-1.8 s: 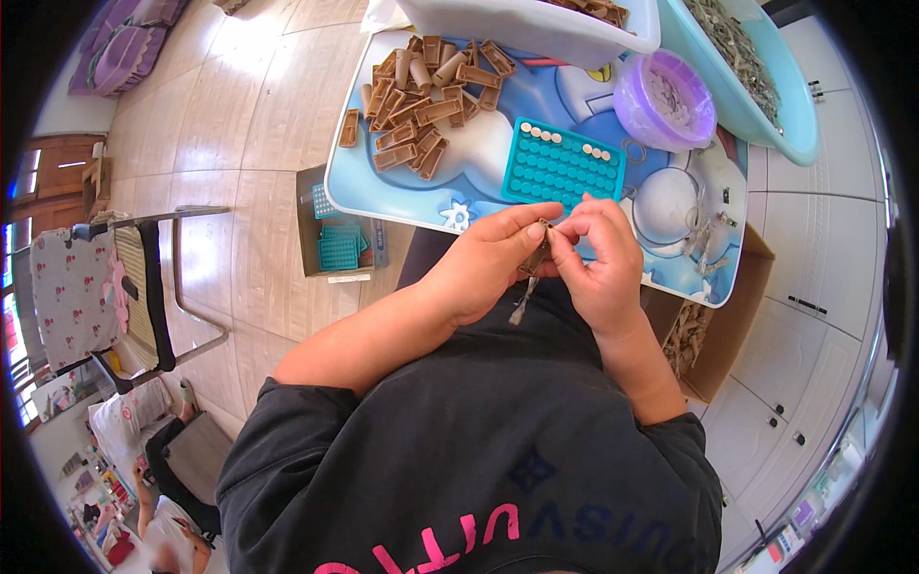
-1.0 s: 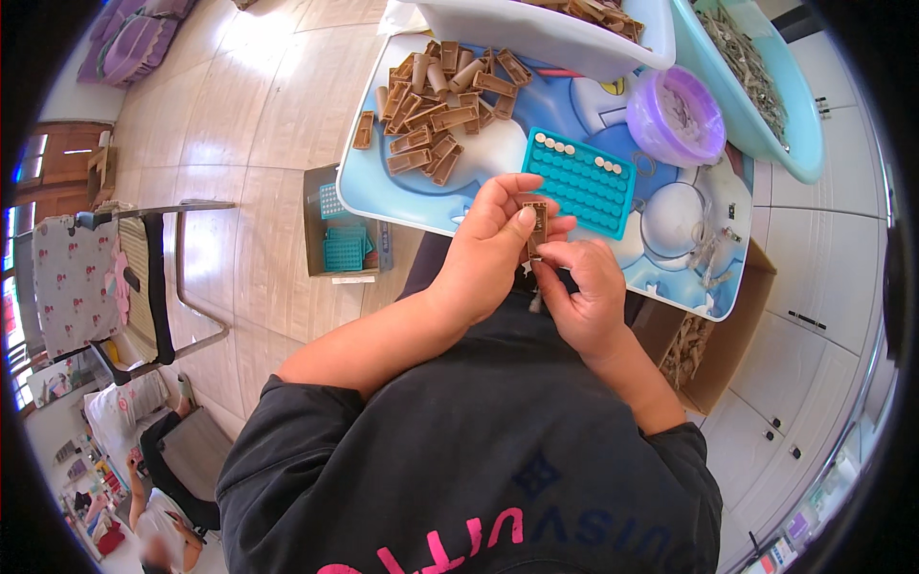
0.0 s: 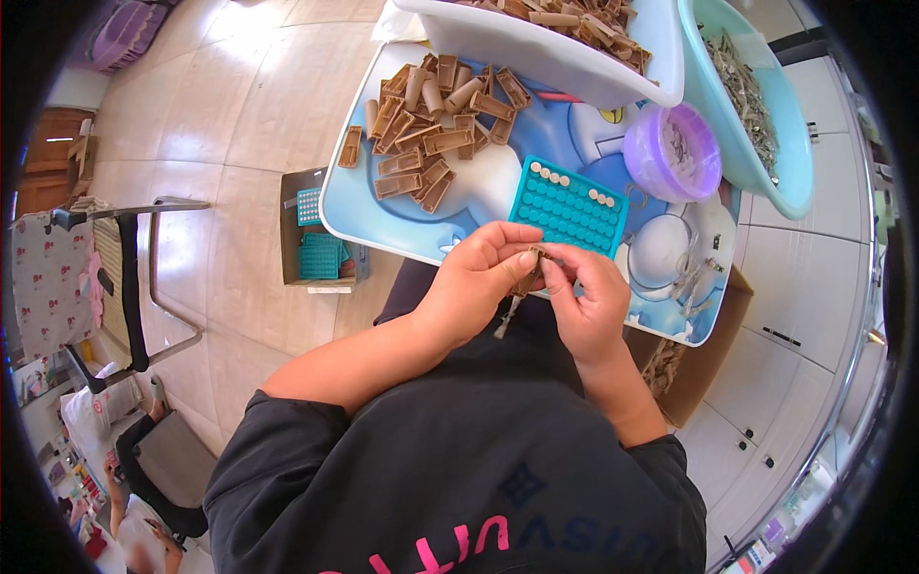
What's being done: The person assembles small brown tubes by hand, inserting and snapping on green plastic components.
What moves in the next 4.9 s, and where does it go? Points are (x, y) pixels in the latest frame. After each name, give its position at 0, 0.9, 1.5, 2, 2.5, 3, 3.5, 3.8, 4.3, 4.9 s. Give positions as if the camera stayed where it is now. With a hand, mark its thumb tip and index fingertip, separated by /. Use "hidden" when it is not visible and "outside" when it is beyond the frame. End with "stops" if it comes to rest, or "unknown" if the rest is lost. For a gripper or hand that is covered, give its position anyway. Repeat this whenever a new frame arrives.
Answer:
brown plastic half-tube shell: (527, 273) (514, 226) (516, 226) (514, 225) (515, 226) (515, 226) (514, 231) (506, 231) (493, 226) (544, 290)
LED wire with green circuit board: (513, 307) (504, 273) (506, 274) (504, 274) (505, 273) (506, 274) (507, 276) (494, 281) (491, 279) (524, 336)
brown plastic half-tube shell: (492, 106) (492, 106) (492, 106) (492, 106) (492, 106) (492, 106) (492, 106) (492, 106) (517, 116) (570, 289)
silver button battery: (564, 181) (540, 208) hidden hidden hidden hidden hidden hidden hidden hidden
silver button battery: (554, 177) (554, 177) (557, 181) (552, 186) (524, 206) hidden hidden hidden hidden hidden
silver button battery: (546, 172) (546, 172) (546, 172) (546, 172) (546, 172) (534, 199) (519, 204) hidden hidden hidden
left hand: (529, 248)/(536, 231) (507, 210)/(524, 200) (509, 210)/(524, 199) (508, 209)/(523, 198) (506, 209)/(523, 200) (508, 208)/(526, 201) (505, 208)/(522, 200) (507, 211)/(522, 211) (497, 199)/(513, 200) (555, 255)/(572, 262)
right hand: (547, 263)/(551, 254) (551, 210)/(562, 204) (570, 182)/(575, 172) (557, 196)/(565, 188) (539, 212)/(543, 198) (543, 205)/(551, 196) (530, 220)/(528, 207) (537, 173)/(536, 153) (526, 131)/(519, 100) (558, 320)/(572, 257)

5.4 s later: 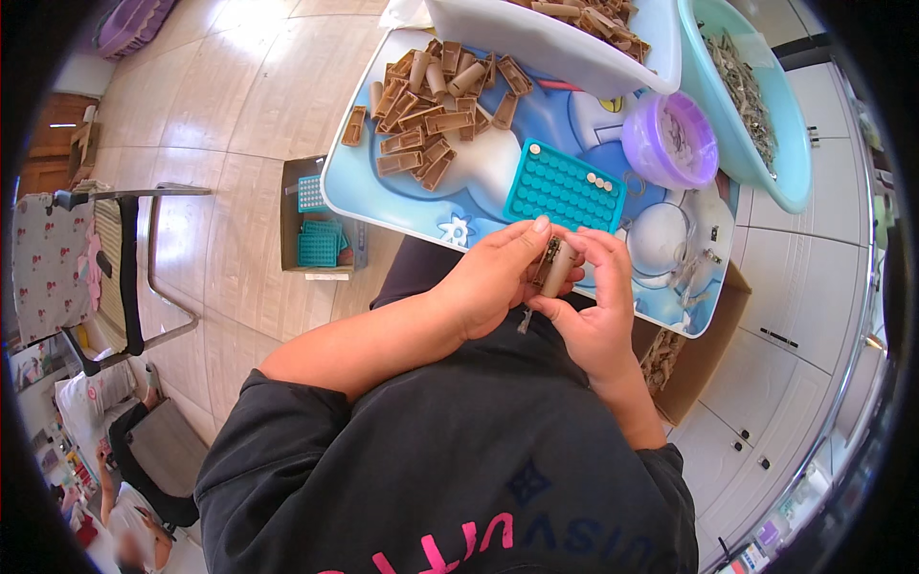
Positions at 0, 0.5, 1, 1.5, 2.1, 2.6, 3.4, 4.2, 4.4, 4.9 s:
brown plastic half-tube shell: (546, 263) (547, 263) (565, 274) (585, 264) (561, 264) (556, 261) (552, 261) (559, 271) stops
brown plastic half-tube shell: (557, 270) (555, 266) (568, 272) (588, 261) (565, 262) (559, 258) (554, 258) (561, 270) stops
left hand: (541, 223)/(571, 239) (549, 229)/(578, 239) (563, 287)/(574, 219) (568, 275)/(572, 254) (565, 251)/(578, 250) (560, 244)/(574, 246) (551, 234)/(575, 242) (563, 244)/(582, 255) stops
right hand: (536, 301)/(576, 237) (535, 295)/(573, 234) (575, 290)/(582, 244) (609, 266)/(600, 248) (667, 144)/(668, 137) (681, 129)/(682, 125) (595, 260)/(599, 249) (580, 274)/(597, 267) stops

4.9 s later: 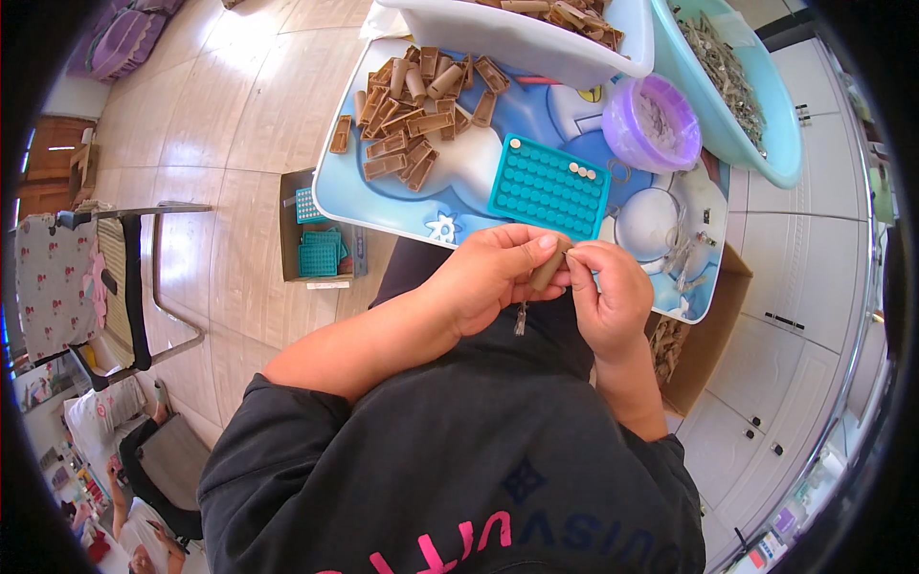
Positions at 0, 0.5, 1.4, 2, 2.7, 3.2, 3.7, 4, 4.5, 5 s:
brown plastic half-tube shell: (549, 265) (568, 275) hidden hidden hidden hidden hidden hidden hidden hidden
brown plastic half-tube shell: (550, 264) (569, 272) hidden hidden hidden hidden hidden hidden hidden hidden
brown plastic half-tube shell: (491, 76) (491, 76) hidden hidden (457, 61) (495, 311) (496, 314) (500, 312) (520, 288) (561, 267)
LED wire with green circuit board: hidden hidden hidden (704, 224) (751, 227) (519, 313) (555, 318) (568, 318) (598, 304) (569, 348)
left hand: (547, 234)/(567, 243) (560, 267)/(561, 269) (496, 91)/(491, 78) (499, 84)/(499, 71) (461, 61)/(466, 41) (572, 258)/(571, 285) (564, 271)/(556, 292) (567, 258)/(563, 278) (548, 238)/(559, 233) (551, 222)/(562, 209)
right hand: (571, 259)/(581, 253) (581, 275)/(573, 256) (710, 357)/(710, 361) (709, 218)/(715, 215) (749, 252)/(750, 242) (598, 292)/(597, 275) (575, 290)/(584, 265) (584, 273)/(594, 264) (599, 274)/(602, 273) (570, 306)/(571, 302)

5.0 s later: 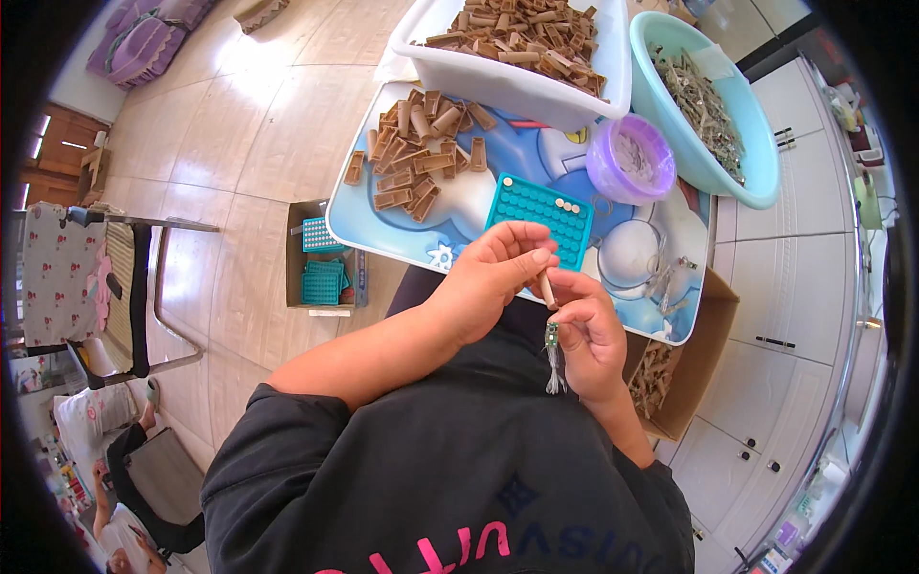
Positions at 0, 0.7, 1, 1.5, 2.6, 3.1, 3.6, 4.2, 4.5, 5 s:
brown plastic half-tube shell: (546, 287) (543, 302) (542, 299) (545, 294) (534, 271) (525, 253) (537, 261) (513, 236) (531, 252) (529, 254)
LED wire with green circuit board: (554, 359) (555, 327) (552, 327) (549, 329) (537, 303) (542, 288) (557, 307) (542, 324) (554, 302) (535, 310)
left hand: (537, 248)/(548, 237) (543, 271)/(564, 269) (546, 276)/(561, 270) (551, 280)/(564, 271) (530, 254)/(537, 248) (519, 235)/(526, 228) (530, 240)/(544, 232) (500, 217)/(515, 212) (522, 232)/(532, 225) (523, 237)/(530, 228)
right hand: (554, 321)/(555, 318) (563, 288)/(572, 284) (564, 282)/(572, 281) (562, 285)/(571, 279) (531, 310)/(551, 297) (548, 305)/(556, 295) (583, 275)/(558, 263) (589, 313)/(581, 301) (550, 308)/(564, 294) (541, 290)/(553, 285)

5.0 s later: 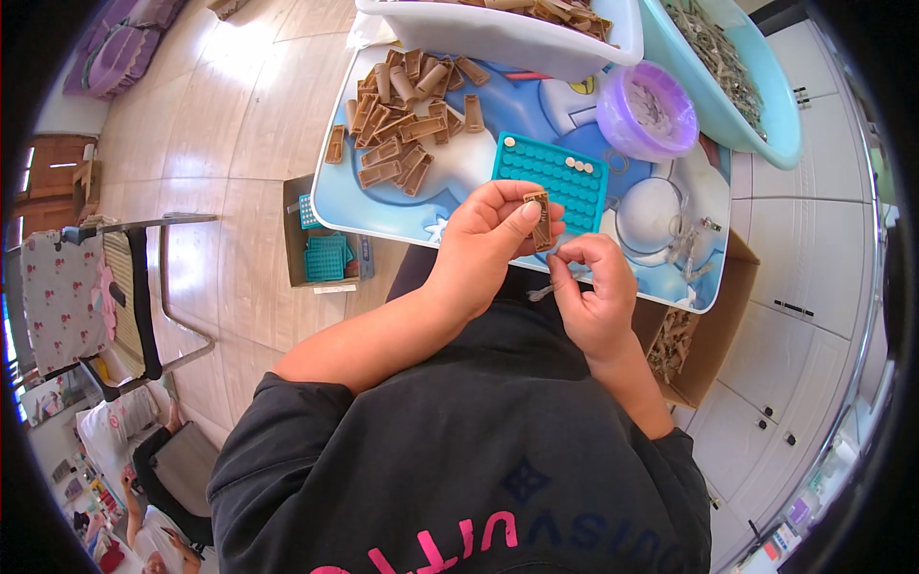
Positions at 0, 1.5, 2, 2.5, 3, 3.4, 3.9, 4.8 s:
brown plastic half-tube shell: (538, 221) (501, 214) (499, 207) (504, 209) (504, 210) stops
LED wire with green circuit board: (547, 284) (502, 269) stops
silver button battery: (510, 141) (510, 141) (507, 162) hidden hidden hidden hidden hidden
silver button battery: (570, 161) hidden hidden (548, 172) (535, 180) (505, 193) hidden hidden
silver button battery: (579, 165) hidden hidden hidden hidden hidden (588, 170) (507, 195)
left hand: (530, 203)/(538, 191) (496, 198)/(511, 190) (488, 189)/(504, 180) (494, 195)/(508, 183) stops
right hand: (553, 261)/(567, 256) (543, 177)/(547, 166) (520, 171)/(527, 164) (547, 188)/(549, 174) (544, 184)/(555, 180) (516, 202)/(524, 192) (592, 173)/(597, 165) (519, 198)/(528, 192)

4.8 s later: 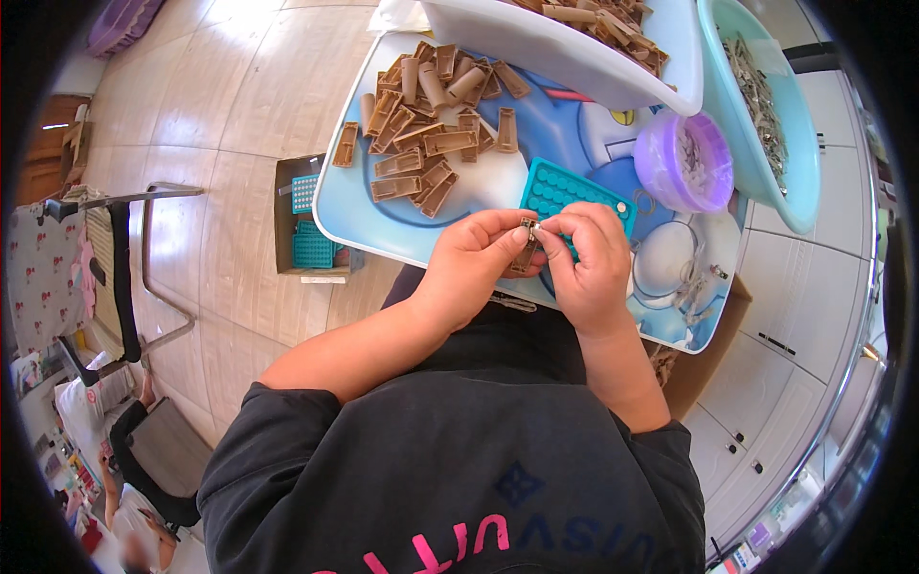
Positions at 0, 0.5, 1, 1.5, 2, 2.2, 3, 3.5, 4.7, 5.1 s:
brown plastic half-tube shell: (526, 247) (517, 244) (515, 242) (562, 293) (565, 296) (566, 301) (569, 294) (569, 302) (604, 313) (573, 286)
LED wire with green circuit board: (513, 303) (507, 300) (510, 299) (542, 360) (547, 348) (556, 342) (552, 339) (551, 341) (555, 356) (535, 353)
brown plastic half-tube shell: (507, 129) (507, 129) (517, 114) (647, 294) (646, 272) (643, 277) (582, 294) (578, 306) (611, 313) (579, 284)
left hand: (523, 231)/(536, 219) (521, 224)/(534, 218) (516, 220)/(529, 216) (568, 269)/(584, 268) (575, 275)/(588, 273) (574, 272)/(588, 269) (588, 302)/(597, 269) (577, 277)/(594, 265) (592, 317)/(592, 302) (567, 272)/(584, 273)
right hand: (546, 232)/(557, 229) (544, 227)/(549, 221) (514, 142)/(525, 131) (668, 291)/(661, 294) (642, 277)/(665, 257) (625, 292)/(657, 264) (561, 324)/(603, 280) (559, 332)/(607, 289) (625, 323)/(626, 297) (671, 237)/(677, 219)

